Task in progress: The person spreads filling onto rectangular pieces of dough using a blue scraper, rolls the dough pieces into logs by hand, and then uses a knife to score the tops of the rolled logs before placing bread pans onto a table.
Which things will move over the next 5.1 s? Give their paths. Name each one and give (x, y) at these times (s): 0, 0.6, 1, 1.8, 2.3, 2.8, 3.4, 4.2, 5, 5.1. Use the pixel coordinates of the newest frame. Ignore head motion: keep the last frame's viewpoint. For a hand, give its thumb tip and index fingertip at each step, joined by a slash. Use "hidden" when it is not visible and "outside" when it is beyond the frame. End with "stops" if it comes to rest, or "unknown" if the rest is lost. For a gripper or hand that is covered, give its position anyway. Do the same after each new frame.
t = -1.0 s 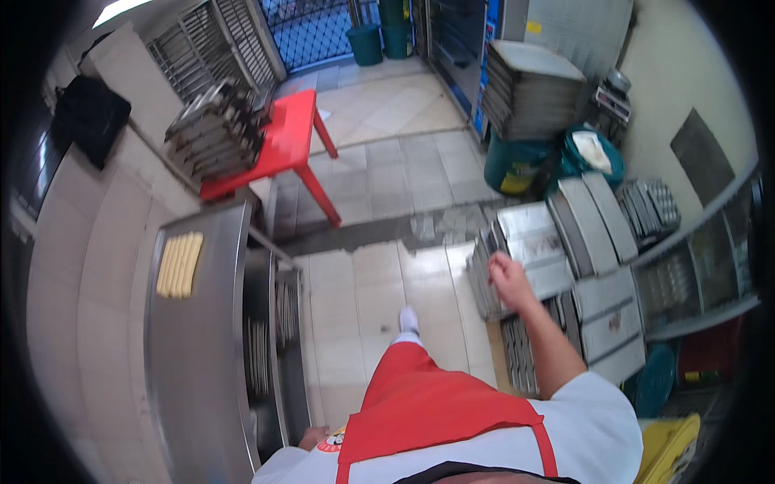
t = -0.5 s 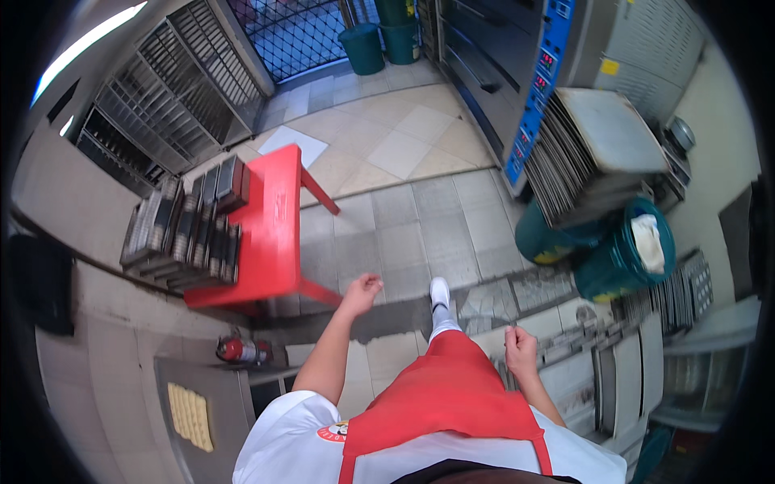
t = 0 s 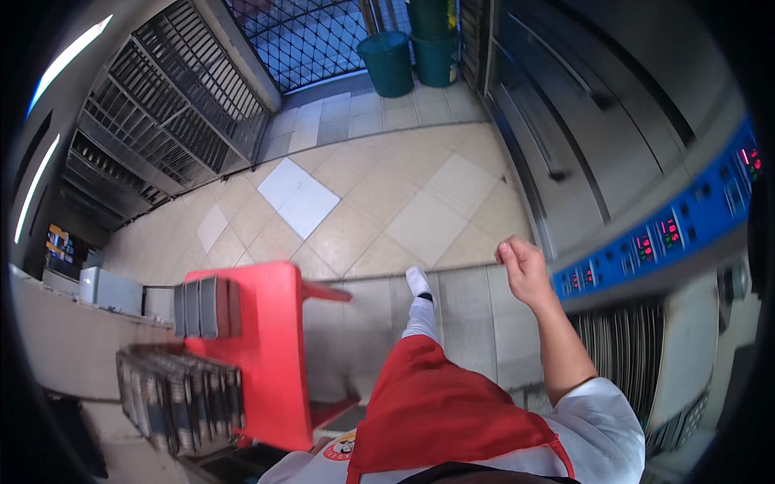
left hand: (343, 417)/(340, 423) (326, 110)/(324, 114) (322, 151)/(326, 157) (300, 40)/(295, 44) (311, 60)/(310, 67) (329, 70)/(332, 77) (334, 77)/(339, 84) (367, 95)/(374, 96) (373, 275)/(386, 282) (389, 284)/(401, 290)
right hand: (498, 247)/(500, 256) (486, 218)/(492, 226) (402, 37)/(403, 38) outside outside outside outside (229, 32)/(242, 39) (298, 219)/(296, 216) (298, 260)/(298, 256)

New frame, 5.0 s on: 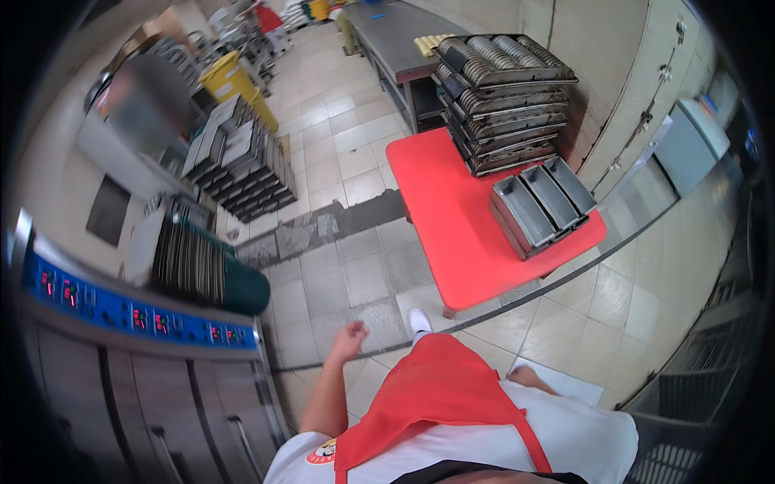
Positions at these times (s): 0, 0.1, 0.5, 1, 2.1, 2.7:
stack of three-compartment metal loaf pans: (541, 206) (541, 206) (541, 206) (541, 206) (474, 215) (450, 190)
left hand: (367, 329)/(362, 326) (358, 325)/(353, 323) (308, 289)/(305, 296) (479, 176)/(479, 187) (428, 186)/(430, 195) (413, 129)/(426, 148)
right hand: (505, 377)/(511, 380) (480, 330)/(486, 334) (447, 229)/(447, 239) (573, 260)/(564, 277) (473, 260)/(472, 277) (403, 183)/(418, 190)

